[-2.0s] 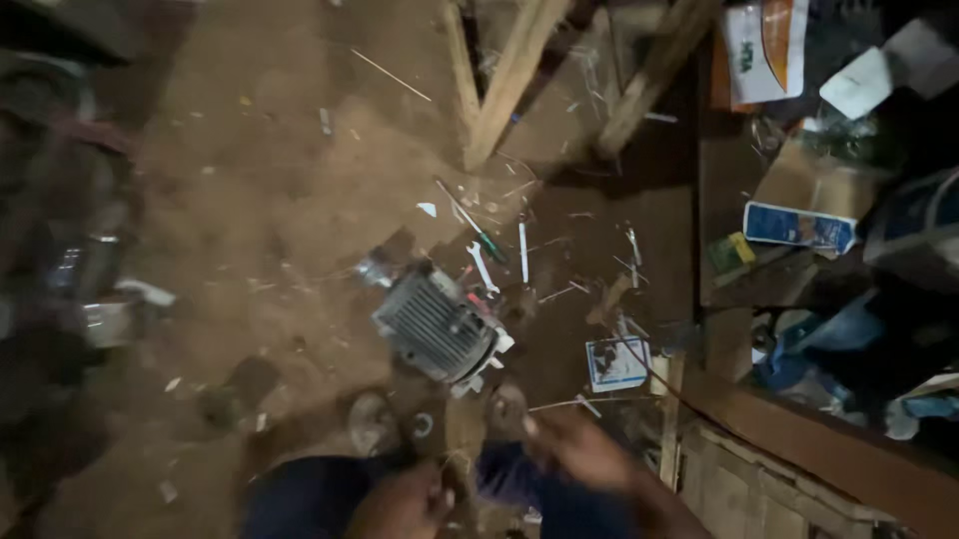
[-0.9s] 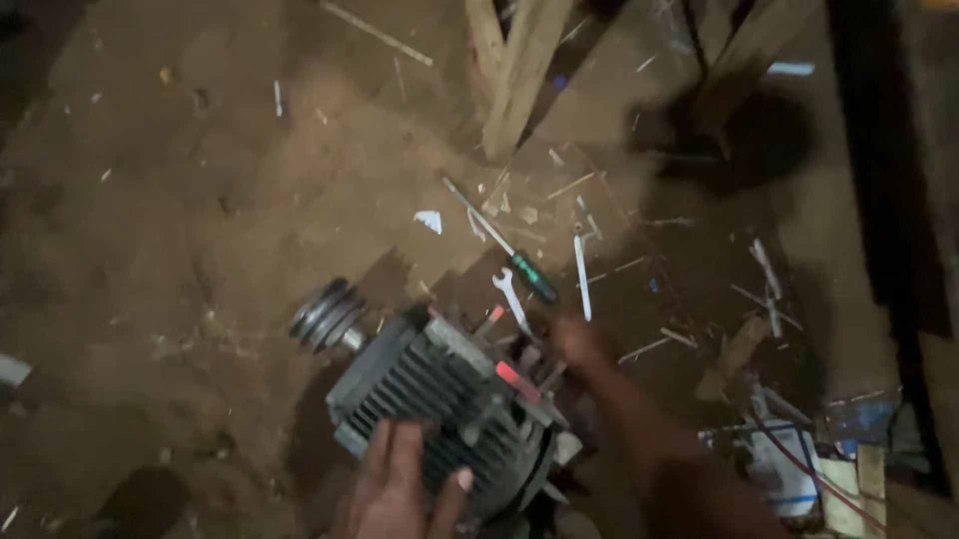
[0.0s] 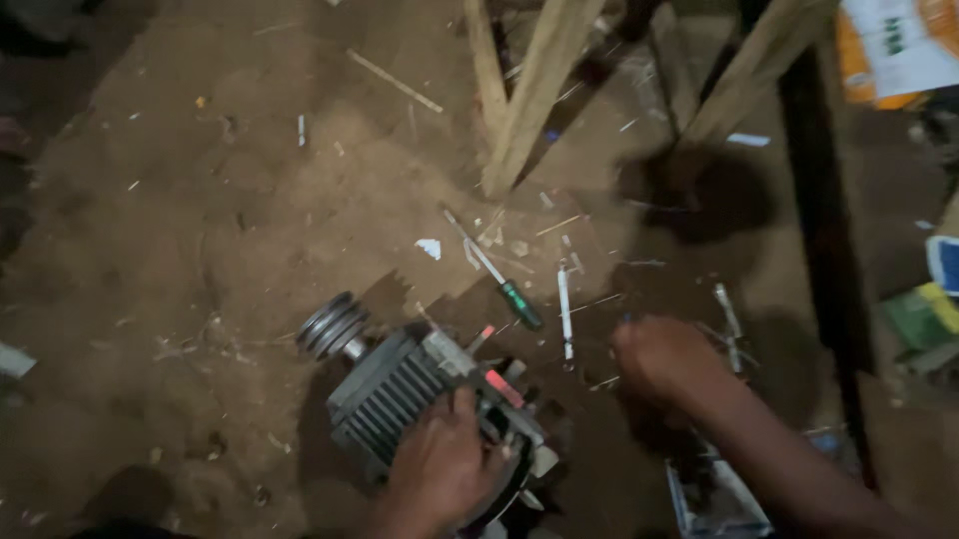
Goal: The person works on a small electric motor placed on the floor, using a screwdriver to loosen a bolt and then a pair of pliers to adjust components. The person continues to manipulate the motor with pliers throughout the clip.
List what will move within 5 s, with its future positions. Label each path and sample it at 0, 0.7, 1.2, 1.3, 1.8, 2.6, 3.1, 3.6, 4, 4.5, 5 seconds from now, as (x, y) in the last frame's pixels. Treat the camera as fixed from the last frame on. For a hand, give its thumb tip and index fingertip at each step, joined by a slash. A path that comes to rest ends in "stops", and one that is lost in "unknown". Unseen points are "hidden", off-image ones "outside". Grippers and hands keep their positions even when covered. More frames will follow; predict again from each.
silver open-end wrench: (625, 323) (571, 310) (540, 302) (540, 303) (526, 225) (492, 192) (469, 170) (465, 131) (444, 176) (416, 184) (407, 196)
left hand: (504, 450)/(469, 398) (454, 389)/(452, 353) (468, 325)/(465, 311) (465, 322)/(462, 307) (532, 382)/(494, 330) (481, 275)/(499, 277) (489, 240)/(497, 250) (491, 258)/(501, 257) (495, 267)/(493, 260) (465, 254)/(479, 264) (451, 267)/(463, 274)
right hand: (610, 366)/(622, 371) (580, 386)/(587, 382) (599, 397)/(579, 351) (589, 382)/(578, 355) (596, 323)/(602, 305) (537, 232)/(535, 230) (577, 301)/(587, 284) (531, 253)/(536, 273) (511, 271)/(512, 274) (494, 275)/(493, 278) (483, 285)/(476, 281)

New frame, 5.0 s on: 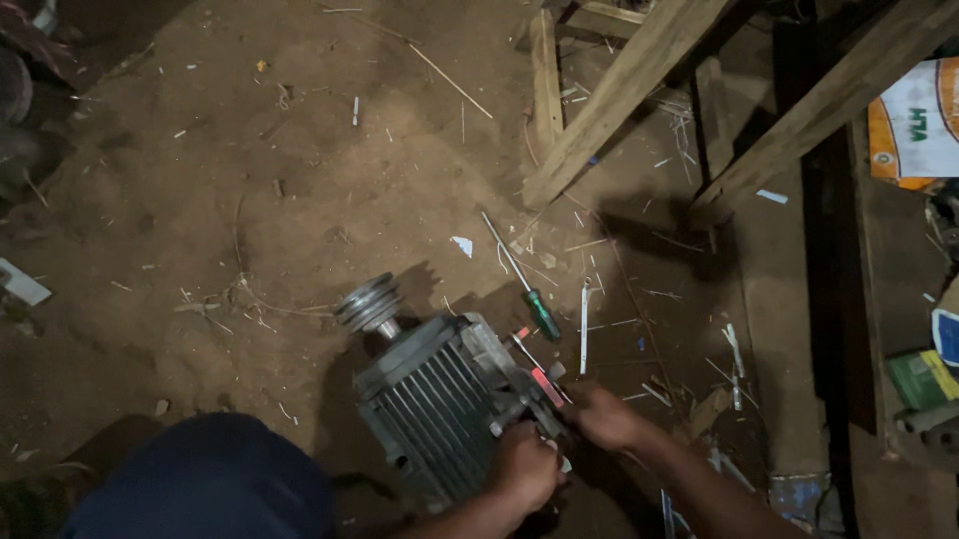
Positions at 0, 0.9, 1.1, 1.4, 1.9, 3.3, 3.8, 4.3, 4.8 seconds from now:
silver open-end wrench: (539, 367) (526, 373) (523, 378) (522, 380) (507, 393) (456, 416) (456, 419) (486, 421) (481, 392)
left hand: (560, 427)/(569, 433) (538, 434)/(536, 438) (534, 434)/(531, 435) (532, 437)/(531, 438) (506, 442)/(517, 454) (456, 468)/(471, 476) (458, 467)/(474, 475) (479, 466)/(492, 474) (481, 452)/(495, 469)
right hand: (560, 410)/(550, 399) (545, 408)/(541, 403) (542, 412)/(538, 406) (537, 417)/(538, 411) (515, 419)/(510, 415) (473, 443)/(477, 450) (475, 441)/(476, 438) (504, 436)/(506, 445) (519, 423)/(515, 424)

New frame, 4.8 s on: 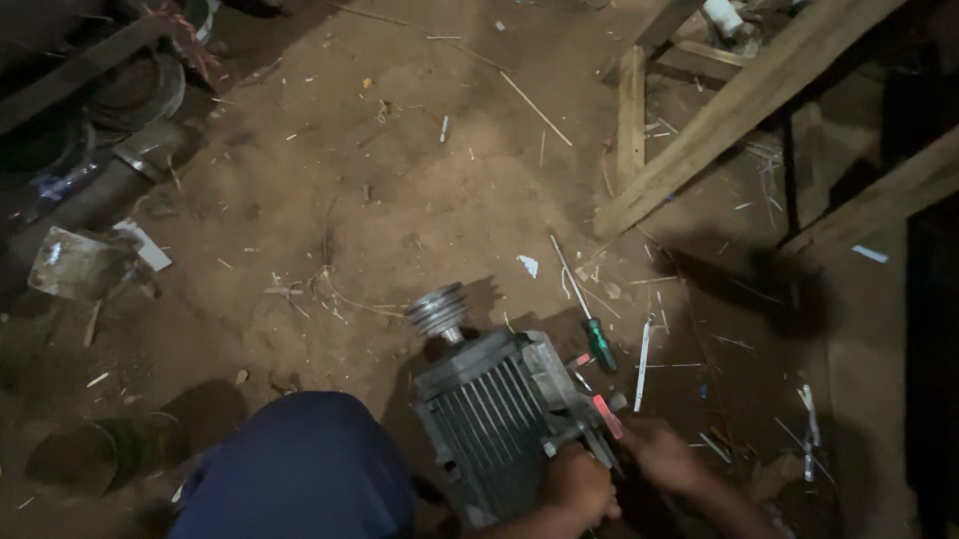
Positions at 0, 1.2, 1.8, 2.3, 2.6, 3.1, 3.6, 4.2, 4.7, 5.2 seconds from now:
silver open-end wrench: (596, 398) (600, 402) (619, 389) (618, 433) (615, 439) (609, 447) stops
small metal nut: hidden hidden hidden hidden hidden hidden (641, 445) (652, 392) (621, 386) (617, 380)
left hand: (606, 449)/(617, 467) (583, 455)/(595, 461) (585, 453)/(590, 457) (563, 482)/(567, 465) (554, 472)/(558, 468) (554, 463)/(553, 460) (539, 465)/(525, 451) (529, 456)/(524, 438) (517, 458)/(513, 428) (528, 499)/(523, 462)
right hand: (622, 435)/(614, 436) (596, 438)/(590, 434) (612, 425)/(612, 433) (609, 448)/(614, 424) (577, 471)/(581, 473) (575, 457)/(575, 451) (637, 455)/(644, 439) (647, 409)/(657, 393) (619, 401)/(629, 387) (604, 397)/(605, 373)

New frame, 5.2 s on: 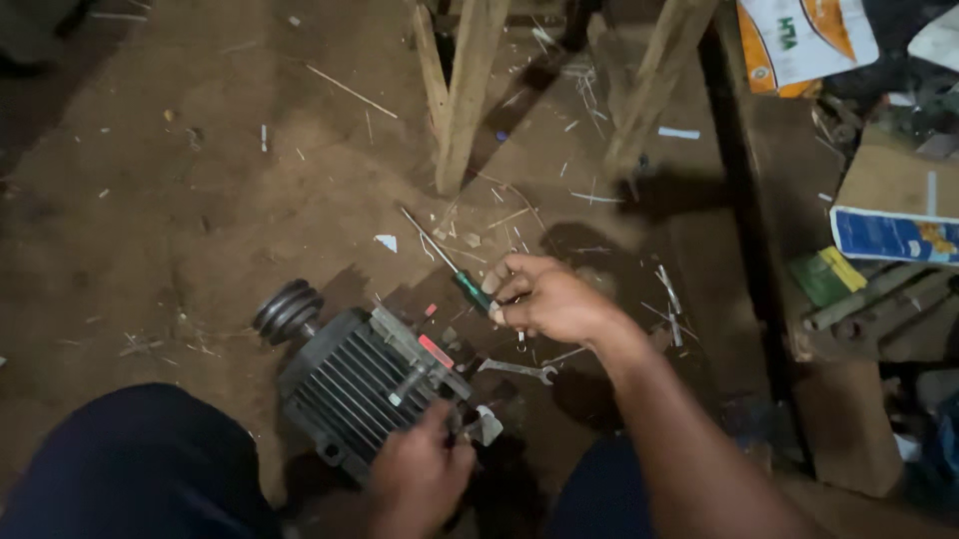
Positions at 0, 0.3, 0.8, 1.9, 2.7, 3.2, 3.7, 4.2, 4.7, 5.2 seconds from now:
silver open-end wrench: (518, 368) (518, 368) (518, 368) (518, 368) (518, 368) (518, 368) (518, 368) (518, 368) (518, 368) (448, 357)
short steel bolt: hidden (407, 342) (403, 332) (364, 313) (375, 321) (402, 331) hidden hidden hidden hidden
small metal nut: (493, 304) (441, 343) (419, 329) (372, 312) hidden hidden hidden hidden hidden hidden
left hand: (457, 440)/(447, 410) (403, 355)/(409, 350) (392, 344)/(406, 338) (365, 323)/(376, 325) (383, 331)/(391, 330) (402, 340)/(408, 324) (380, 390)/(371, 355) (347, 409)/(340, 382) (325, 335)/(299, 300) (334, 335)/(312, 306)
right hand: (486, 323)/(481, 301) (452, 345)/(448, 331) (427, 346)/(418, 326) (370, 302)/(393, 320) (374, 311)/(402, 319) (420, 310)/(442, 327) (735, 243)/(761, 252) (612, 291)/(617, 279) (503, 370)/(503, 369) (513, 386)/(505, 371)

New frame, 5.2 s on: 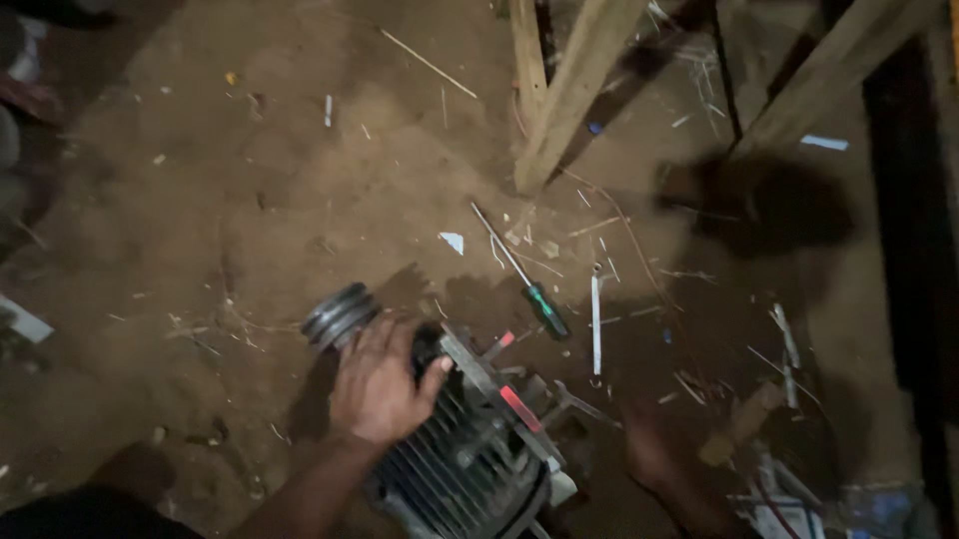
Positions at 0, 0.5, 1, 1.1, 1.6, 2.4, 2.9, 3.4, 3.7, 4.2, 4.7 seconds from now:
silver open-end wrench: (587, 406) (590, 407) (514, 322) (487, 322) (509, 331) (549, 346) (491, 302) (477, 315) (474, 307) (469, 289) (490, 326)
left hand: (444, 360)/(417, 315) (447, 365)/(418, 323) (458, 368)/(430, 326) (459, 369)/(431, 326) (472, 372)/(440, 337) (481, 377)/(450, 341) (483, 379)/(453, 347) stops
right hand: (628, 429)/(616, 406) (630, 424)/(621, 408) (556, 324)/(544, 311) (521, 304)/(517, 300) (460, 307)/(464, 299) (607, 364)/(601, 337) (485, 261)/(498, 251) (438, 281)/(458, 275) (485, 344)/(498, 337) (447, 229)/(473, 255) (449, 285)/(473, 299)

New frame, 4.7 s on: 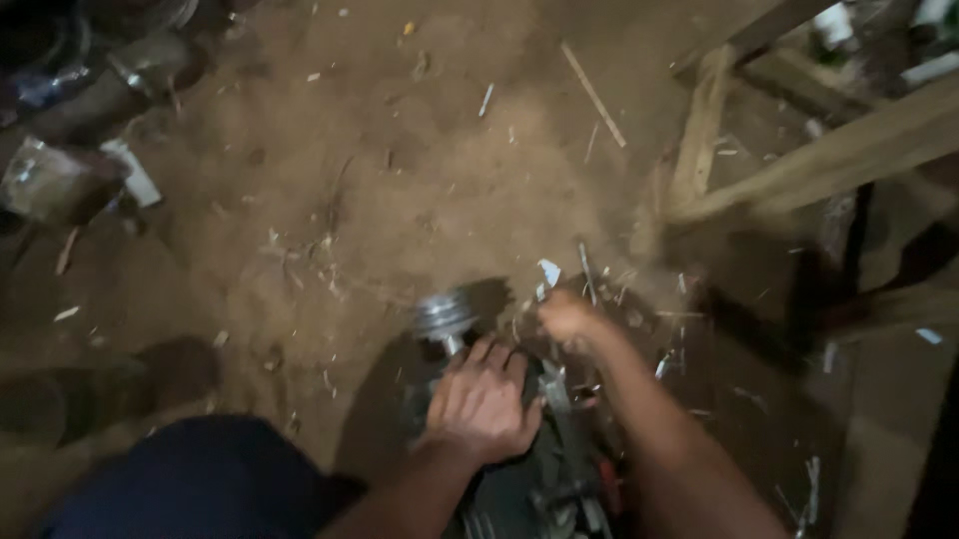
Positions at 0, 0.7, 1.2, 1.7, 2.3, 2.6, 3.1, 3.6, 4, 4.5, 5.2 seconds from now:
silver open-end wrench: (554, 352) (570, 362) (582, 370) (592, 361) (593, 362) (583, 365) (586, 366) (593, 364) stops
left hand: (537, 405)/(516, 360) (540, 402)/(521, 357) (541, 402)/(524, 356) (540, 402)/(523, 359) (540, 402)/(533, 363) (546, 403)/(536, 362) (543, 403)/(534, 363) (544, 401)/(535, 361) stops
right hand: (522, 292)/(536, 314) (627, 394)/(628, 384) (570, 378)/(573, 381) (567, 366)/(571, 380) (568, 377)/(565, 374) (566, 366)/(576, 393) (570, 364)/(581, 401) (566, 376)/(564, 378) (569, 365)/(574, 375) (567, 361)/(579, 389) (568, 366)/(568, 372)

